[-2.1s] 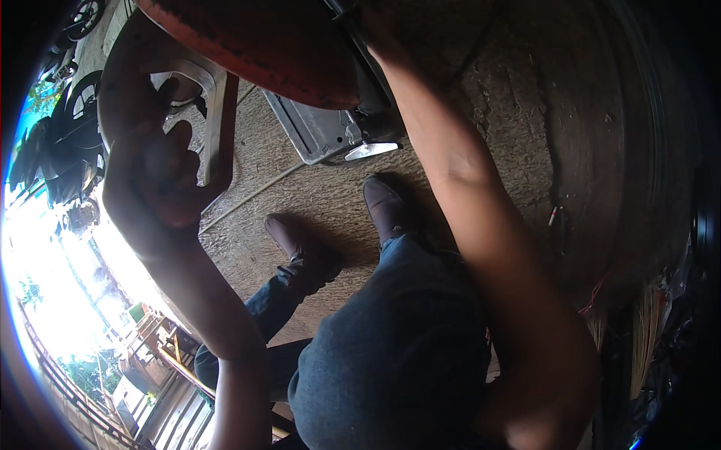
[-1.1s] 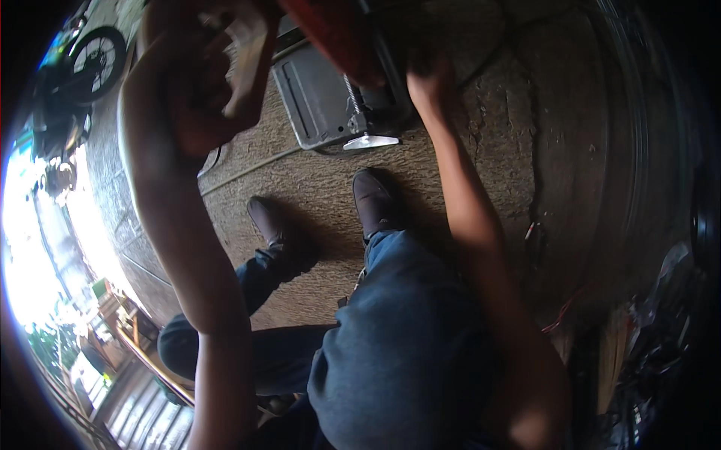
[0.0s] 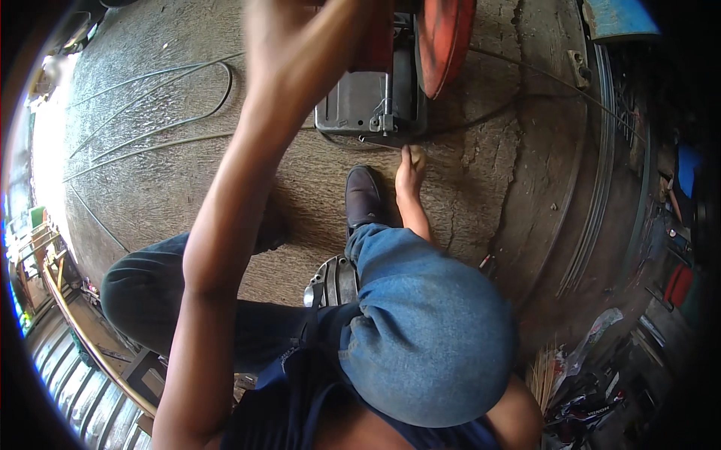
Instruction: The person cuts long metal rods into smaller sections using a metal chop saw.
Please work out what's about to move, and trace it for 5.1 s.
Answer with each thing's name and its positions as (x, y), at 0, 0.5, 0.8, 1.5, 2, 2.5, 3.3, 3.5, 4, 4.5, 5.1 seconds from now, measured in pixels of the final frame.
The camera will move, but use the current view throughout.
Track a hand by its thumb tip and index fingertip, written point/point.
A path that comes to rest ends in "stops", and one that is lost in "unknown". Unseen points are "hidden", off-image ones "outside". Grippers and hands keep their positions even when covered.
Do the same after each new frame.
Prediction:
left hand: outside (369, 144)/(354, 151) (368, 137)/(353, 150) (395, 142)/(374, 144) (333, 115)/(339, 134) (309, 110)/(350, 120) (374, 146)/(391, 146) (375, 141)/(384, 142) (382, 136)/(393, 138) (385, 137)/(392, 137) (356, 142)/(367, 148)
right hand: (403, 147)/(404, 142) (383, 156)/(390, 146) (382, 146)/(385, 146) (364, 144)/(367, 136) (367, 146)/(384, 137) (381, 137)/(388, 143) (381, 135)/(398, 146) (384, 145)/(394, 150) (389, 138)/(392, 146) (371, 140)/(397, 142) (390, 136)/(402, 143)

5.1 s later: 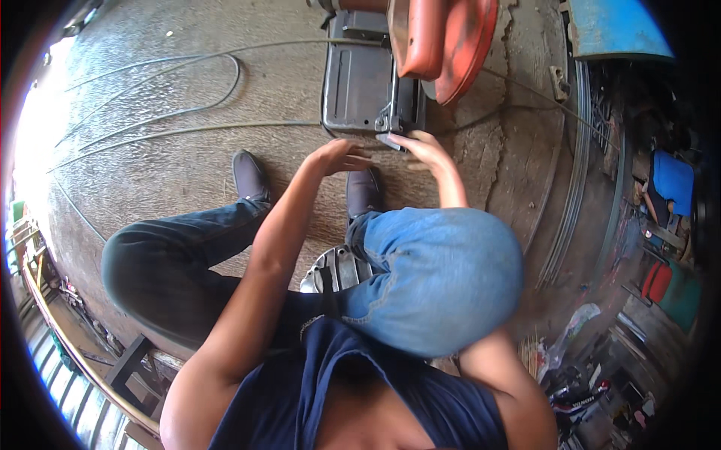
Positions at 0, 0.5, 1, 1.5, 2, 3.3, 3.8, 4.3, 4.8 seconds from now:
red metal chop saw: (406, 51) (404, 38) (411, 54) (425, 60) (421, 64) (470, 50) (425, 51) (412, 61) (410, 74)
left hand: (358, 140)/(367, 146) outside outside outside outside outside/(410, 0) (400, 10)/(396, 12) (403, 6)/(388, 12) (422, 12)/(411, 15)
right hand: (393, 136)/(401, 142) (531, 38)/(532, 45) outside outside outside outside outside outside outside

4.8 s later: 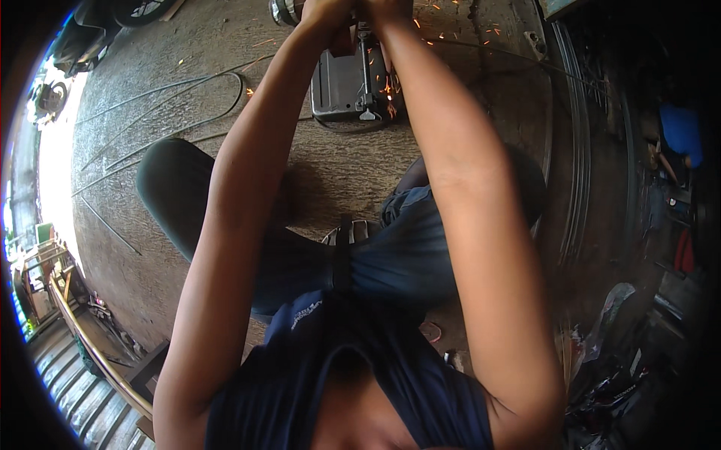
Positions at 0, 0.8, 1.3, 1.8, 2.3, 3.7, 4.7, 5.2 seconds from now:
red metal chop saw: (351, 47) (352, 53) (350, 53) (350, 54) (350, 52) (350, 53) (339, 30) (346, 19)
left hand: (354, 0)/(349, 5) (359, 4)/(350, 11) (360, 6)/(349, 13) (360, 8)/(351, 16) (360, 10)/(349, 19) (355, 4)/(341, 0) outside outside

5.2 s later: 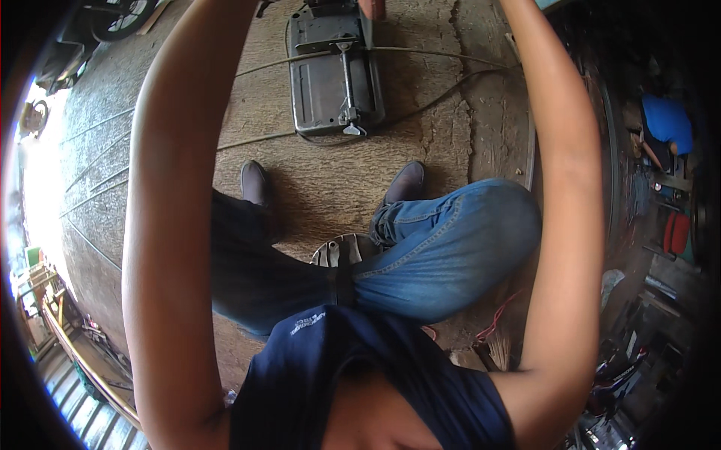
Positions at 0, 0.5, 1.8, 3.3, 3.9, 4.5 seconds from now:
red metal chop saw: (332, 34) (352, 16) (358, 16) hidden hidden hidden
long steel rod: (489, 63) (489, 63) (484, 55) (474, 50) stops
right hand: outside (469, 64)/(463, 64) (481, 52)/(475, 51) (465, 47)/(459, 45) stops

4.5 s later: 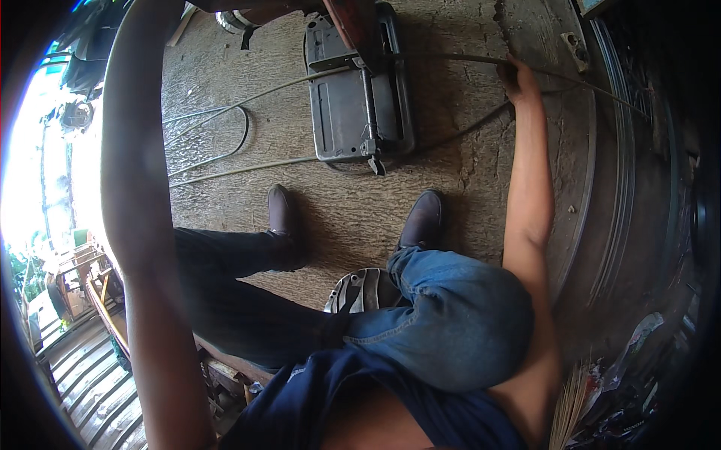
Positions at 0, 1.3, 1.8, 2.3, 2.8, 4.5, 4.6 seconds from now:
right hand: (508, 55)/(504, 56) (514, 62)/(506, 60) (513, 61)/(504, 60) (510, 63)/(504, 62) (510, 60)/(504, 60) (521, 64)/(513, 61) (518, 63)/(510, 60)

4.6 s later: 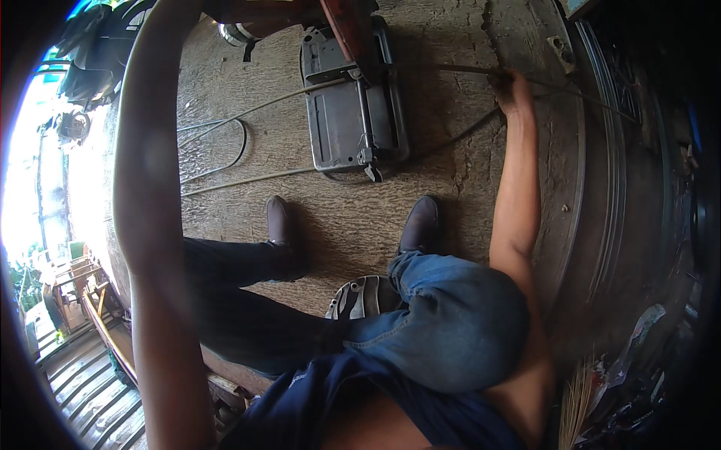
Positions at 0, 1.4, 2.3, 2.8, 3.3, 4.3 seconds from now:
red metal chop saw: hidden (340, 51) (327, 44) (325, 27) (331, 31) (324, 24)
long steel rod: (514, 75) (509, 71) (538, 77) (612, 60) (574, 211) (522, 284)
right hand: (506, 69)/(498, 67) (500, 63)/(493, 64) (532, 67)/(526, 61) (603, 43)/(598, 47) (566, 206)/(564, 213) (522, 279)/(522, 283)

